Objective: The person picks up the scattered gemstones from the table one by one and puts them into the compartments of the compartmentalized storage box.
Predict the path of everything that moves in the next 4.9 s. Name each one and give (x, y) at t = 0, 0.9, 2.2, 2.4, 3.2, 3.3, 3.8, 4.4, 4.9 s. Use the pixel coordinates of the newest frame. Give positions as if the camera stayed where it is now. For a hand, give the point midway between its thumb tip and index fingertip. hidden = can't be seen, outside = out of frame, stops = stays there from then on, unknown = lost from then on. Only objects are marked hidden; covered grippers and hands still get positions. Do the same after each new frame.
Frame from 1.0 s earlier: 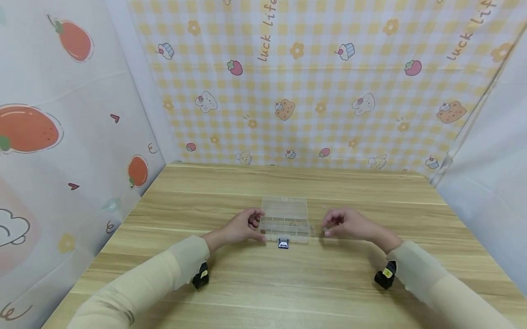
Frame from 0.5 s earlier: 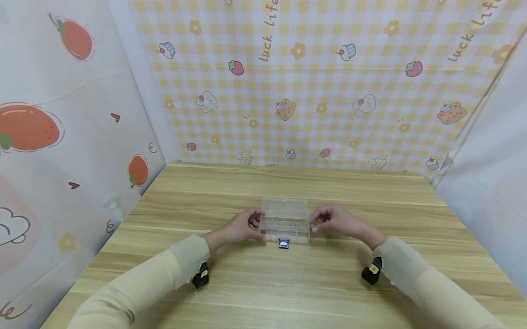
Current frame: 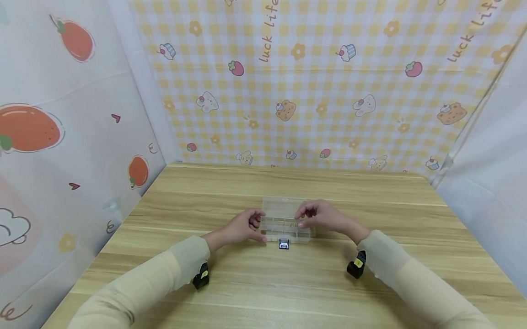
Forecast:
small clear gemstone: (297, 223) (278, 226) (275, 229) (275, 229) hidden hidden hidden hidden hidden
right hand: (295, 224) (276, 225) (273, 230) (272, 230) (274, 227) (275, 226) (287, 218) (306, 211) (323, 212)

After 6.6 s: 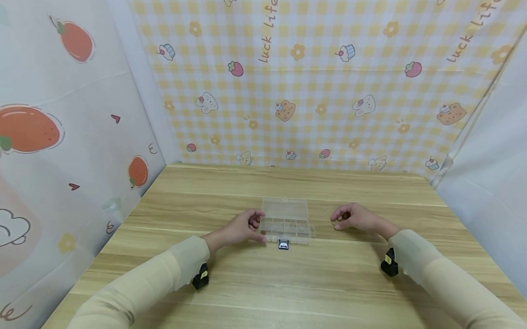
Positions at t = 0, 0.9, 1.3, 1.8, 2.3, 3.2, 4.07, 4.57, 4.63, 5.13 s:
small clear gemstone: (333, 224) (333, 224) (333, 224) (332, 223) (325, 221) (309, 223) (294, 225) (290, 227) stops
right hand: (332, 225) (332, 225) (332, 225) (331, 223) (325, 221) (307, 224) (292, 227) (287, 229) stops

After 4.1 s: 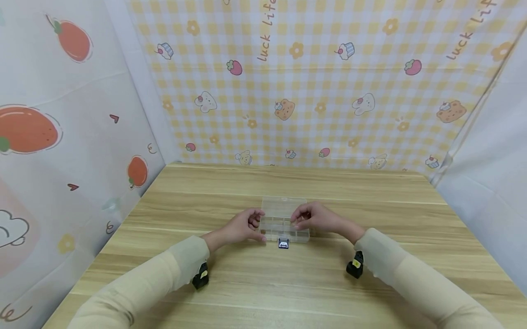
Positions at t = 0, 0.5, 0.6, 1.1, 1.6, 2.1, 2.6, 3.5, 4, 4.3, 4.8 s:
right hand: (291, 226) (287, 228) (287, 229) (287, 230) (287, 230) (293, 225) (303, 212) (318, 202) (322, 205) stops

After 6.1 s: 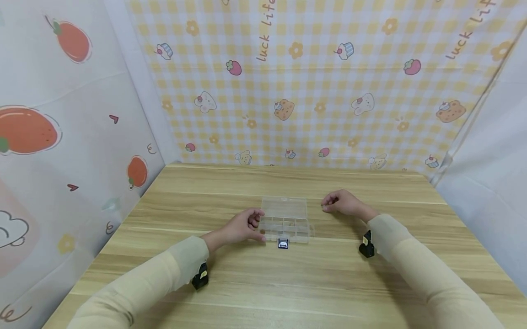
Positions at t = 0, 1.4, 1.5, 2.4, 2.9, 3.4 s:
small clear gemstone: (322, 208) (315, 213) (313, 214) (304, 228) (302, 231) hidden
right hand: (321, 208) (314, 212) (313, 214) (303, 228) (302, 232) unknown

